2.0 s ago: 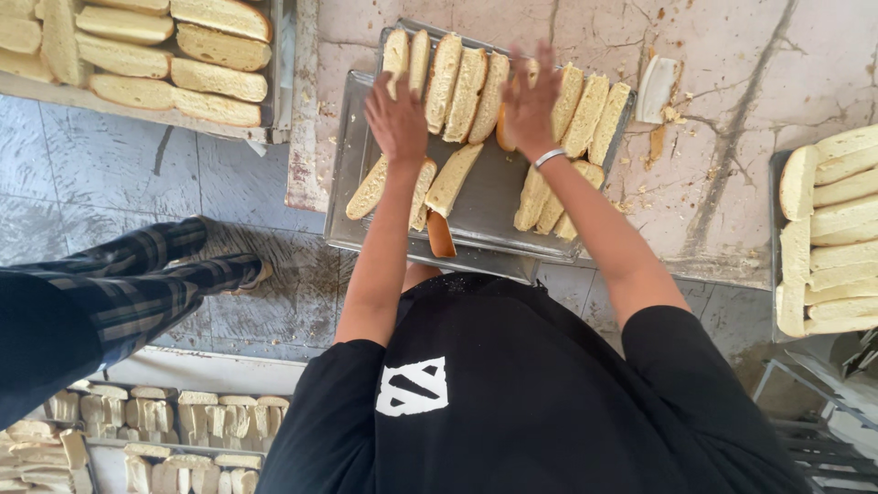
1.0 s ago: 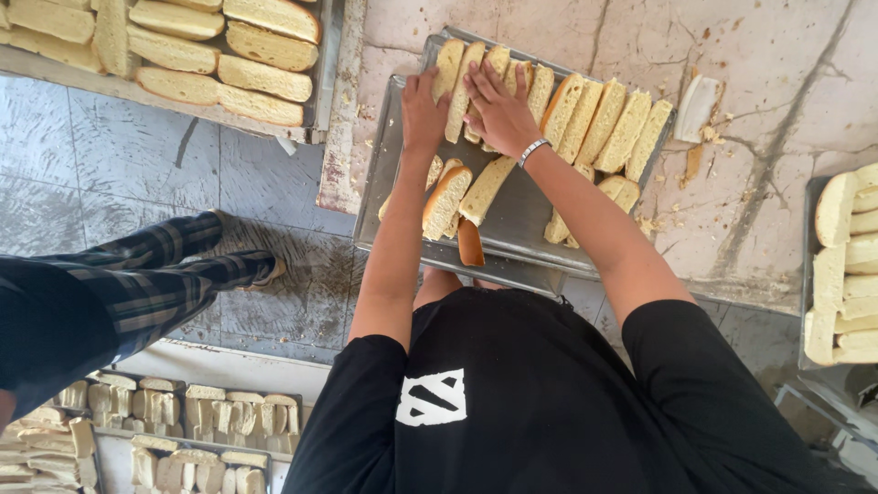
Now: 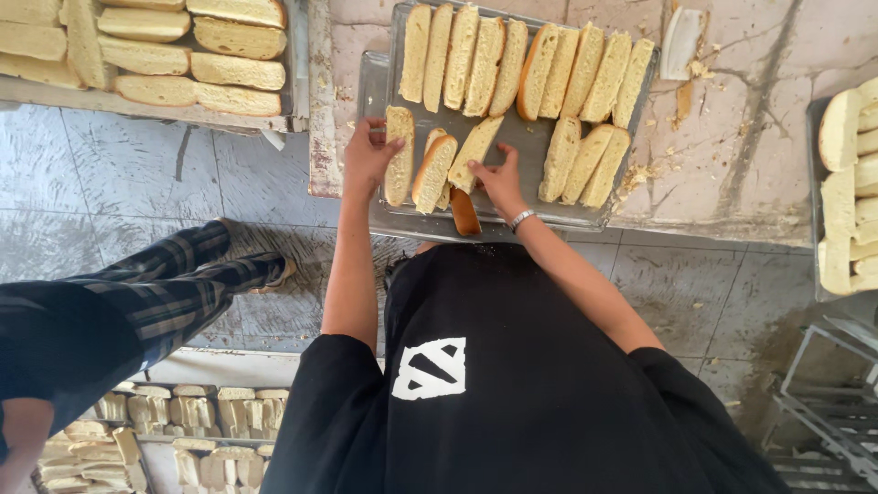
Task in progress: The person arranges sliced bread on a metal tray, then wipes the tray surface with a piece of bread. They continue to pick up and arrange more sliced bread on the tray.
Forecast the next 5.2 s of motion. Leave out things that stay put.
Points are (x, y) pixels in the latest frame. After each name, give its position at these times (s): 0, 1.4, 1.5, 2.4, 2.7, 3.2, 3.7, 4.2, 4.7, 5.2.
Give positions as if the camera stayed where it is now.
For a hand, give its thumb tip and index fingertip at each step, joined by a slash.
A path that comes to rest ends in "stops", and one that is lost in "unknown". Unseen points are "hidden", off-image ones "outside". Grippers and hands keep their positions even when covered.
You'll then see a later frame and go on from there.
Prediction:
pale bread slice: (398, 155) (421, 59) (416, 55) (416, 36) (383, 30) (404, 44) (409, 52) stops
thick bread slice: (475, 152) (479, 139) (480, 138) (441, 59) (422, 38) (434, 50) stops
crust-edged bread slice: (434, 173) (434, 173) (434, 173) (434, 173) (434, 173) (434, 173) (434, 173) (440, 158) (475, 154) (511, 161)
thin bread slice with crust: (414, 52) (414, 52) (414, 52) (414, 52) (414, 52) (414, 52) (414, 52) (501, 153) (570, 147) (572, 179)
narrow bread slice: (438, 58) (438, 58) (438, 58) (438, 58) (455, 22) (451, 39) (458, 55) stops
left hand: (403, 142)/(385, 122) (436, 111)/(421, 117) (432, 102)/(418, 108) (424, 69)/(402, 43) (388, 54)/(366, 37) (395, 60)/(386, 44) (406, 71)/(392, 52) (448, 185)/(419, 143) (475, 158)/(475, 144) (501, 163)/(495, 148)
right hand: (473, 163)/(497, 147) (484, 163)/(498, 137) (484, 159)/(497, 135) (449, 84)/(464, 47) (423, 58)/(433, 34) (441, 72)/(449, 38) (448, 76)/(458, 34) (497, 172)/(479, 155) (545, 146)/(563, 136) (566, 163)/(573, 158)

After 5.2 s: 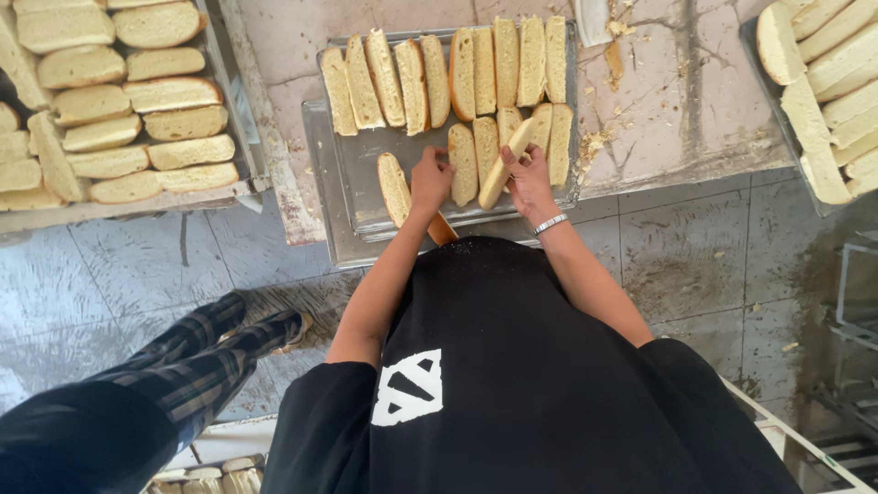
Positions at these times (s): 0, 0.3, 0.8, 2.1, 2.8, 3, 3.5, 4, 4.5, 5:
pale bread slice: (395, 188) (395, 188) (395, 192) (431, 171) (405, 174) (405, 174) (405, 174) hidden hidden hidden
thin bread slice with crust: (506, 163) (475, 177) (447, 233) (502, 399) outside outside outside outside outside outside
left hand: (451, 168)/(442, 156) (449, 160)/(441, 150) (396, 197)/(369, 181) (431, 203)/(422, 193) (403, 293)/(388, 272) (400, 383)/(370, 384) outside outside outside outside
right hand: (506, 150)/(515, 145) (504, 152)/(508, 146) (483, 177)/(490, 163) (482, 187)/(479, 174) (441, 231)/(434, 203) (396, 290)/(385, 269) outside outside outside outside

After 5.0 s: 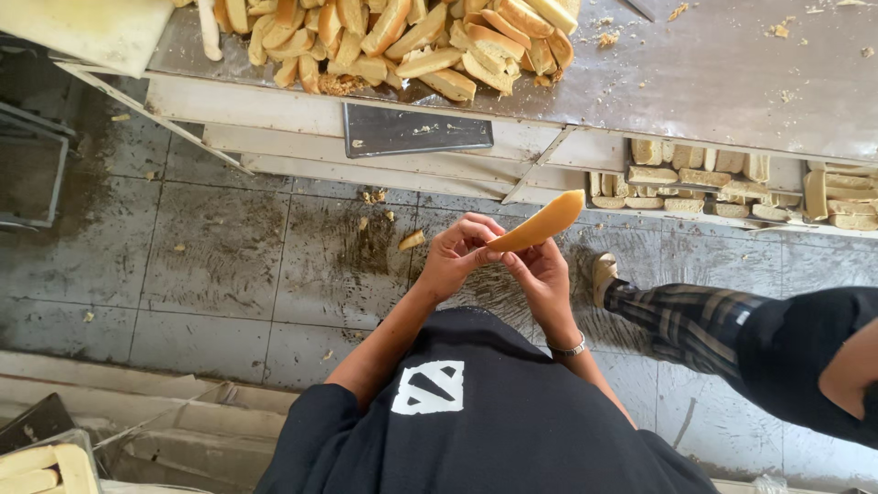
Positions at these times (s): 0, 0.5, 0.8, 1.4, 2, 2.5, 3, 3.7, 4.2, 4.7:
thin bread slice with crust: (535, 222) (532, 223) (529, 222) (529, 215) (531, 222) (528, 213) (537, 199) (592, 195) (684, 185) (760, 149)
left hand: (494, 254)/(493, 243) (505, 255)/(502, 243) (510, 259)/(508, 245) (505, 266)/(505, 251) (508, 268)/(508, 255) (504, 259)/(504, 246) (508, 246)/(509, 234) (548, 217)/(553, 205) (636, 201)/(644, 189) (704, 159)/(708, 150)
right hand: (507, 257)/(512, 239) (514, 257)/(522, 243) (518, 259)/(528, 247) (515, 265)/(521, 253) (517, 268)/(523, 256) (513, 261)/(520, 249) (517, 253)/(523, 241) (556, 225)/(564, 219) (645, 208)/(651, 205) (711, 158)/(749, 145)

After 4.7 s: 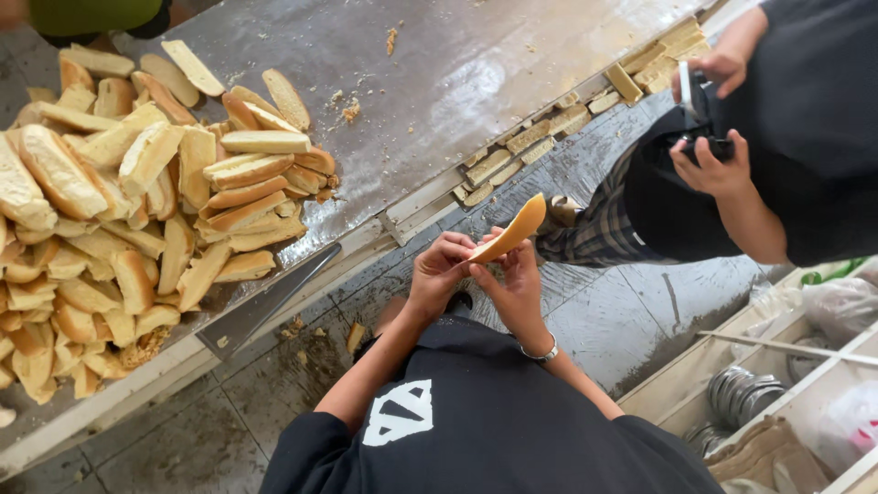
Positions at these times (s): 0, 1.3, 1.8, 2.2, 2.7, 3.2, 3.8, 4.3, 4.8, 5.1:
thin bread slice with crust: (509, 231) outside outside outside outside (330, 8) (329, 85) (346, 101) (363, 86) (370, 73)
long pale bread slice: hidden (253, 101) (228, 51) (257, 80) (260, 97) (275, 92) (345, 84) (364, 97) (387, 82) (391, 68)
brown-crusted bread slice: hidden (225, 146) (225, 146) (225, 146) (225, 146) (225, 146) (225, 146) (235, 120) (266, 87) (280, 69)
left hand: (473, 265)/(470, 258) (233, 133)/(235, 114) (231, 81)/(225, 80) (246, 104)/(257, 96) (272, 121)/(270, 109) (286, 119)/(283, 109) (296, 121)/(282, 98) (252, 138)/(230, 109) (258, 81)/(279, 84) (283, 64)/(285, 63)
right hand: (475, 270)/(497, 234) (337, 42)/(357, 7) (303, 20)/outside (279, 39)/outside (275, 38)/(269, 3) (308, 52)/(299, 16) (324, 100)/(325, 81) (345, 111)/(335, 102) (362, 102)/(361, 85) (371, 79)/(374, 56)

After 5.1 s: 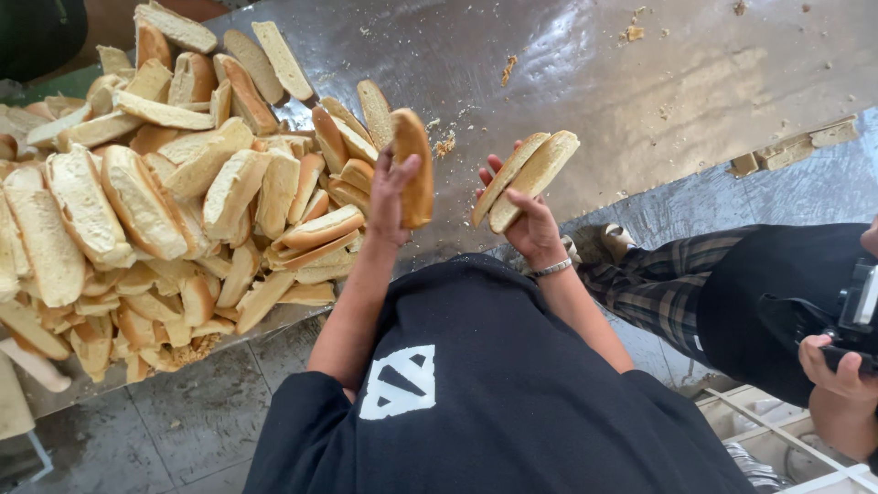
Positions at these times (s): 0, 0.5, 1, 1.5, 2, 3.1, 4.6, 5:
thin bread slice with crust: (508, 178) (510, 194) (513, 192) (523, 201) (594, 276) outside outside outside
long pale bread slice: (534, 181) (521, 196) (524, 197) (534, 206) (598, 296) outside outside outside
brown-crusted bread slice: (413, 167) (493, 193) (496, 191) (511, 200) (592, 267) outside outside outside
pale bread slice: (353, 134) (368, 138) (379, 141) (398, 120) (564, 256) outside outside outside
thin bread slice: hidden hidden hidden hidden (538, 216) outside outside outside
left hand: (416, 159)/(412, 141) (376, 106)/(341, 86) (384, 112)/(368, 90) (385, 135)/(386, 101) (509, 294)/(529, 301) outside outside outside
right hand: (510, 196)/(515, 152) (520, 203)/(498, 162) (525, 196)/(496, 170) (554, 192)/(503, 169) (621, 274)/(580, 243) outside outside outside

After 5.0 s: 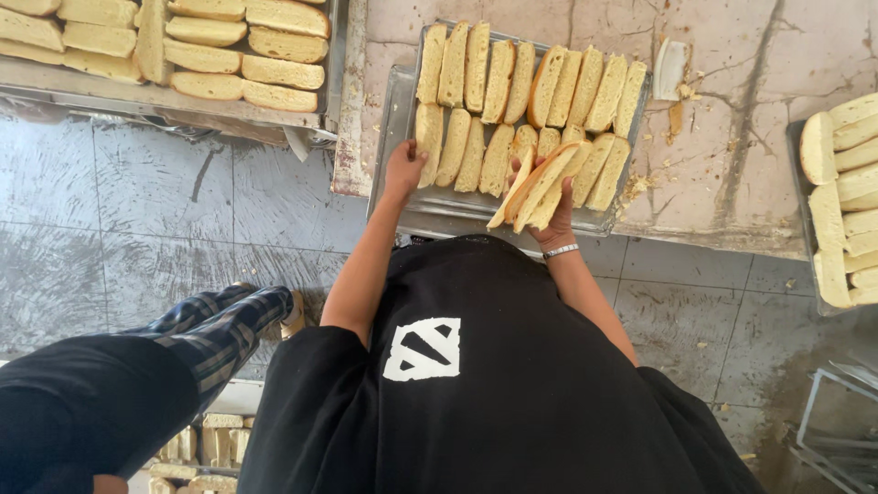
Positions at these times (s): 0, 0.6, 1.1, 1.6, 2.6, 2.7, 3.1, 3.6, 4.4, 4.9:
thin bread slice with crust: (543, 185) (534, 178) (554, 202) (552, 201) (556, 209) (561, 213) (561, 218) (558, 216) (593, 257) (589, 234)
long pale bread slice: (558, 187) (549, 181) (566, 207) (563, 206) (567, 216) (572, 218) (572, 223) (570, 220) (605, 265) (600, 242)
brown-crusted bread slice: (530, 184) (519, 172) (541, 205) (539, 173) (532, 189) (537, 192) (536, 199) (533, 196) (581, 241) (586, 207)
thin bread slice: (512, 189) (505, 171) (463, 164) (524, 168) (365, 147) (363, 153) (368, 129) (388, 139) (444, 67) (450, 69)
left hand: (427, 154)/(420, 142) (493, 178)/(499, 173) (452, 171)/(448, 159) (533, 207)/(521, 182) (381, 111)/(379, 101) (377, 108)/(375, 97) (363, 153)/(348, 142) (382, 121)/(370, 106) (445, 133)/(440, 115) (556, 236)/(561, 214)
right hand: (570, 179)/(538, 158) (558, 175)/(529, 150) (575, 203)/(551, 170) (570, 197)/(546, 173) (577, 206)/(553, 187) (581, 209)/(556, 189) (582, 211)/(556, 195) (578, 210)/(552, 194) (613, 259)/(601, 240) (605, 236)/(591, 219)

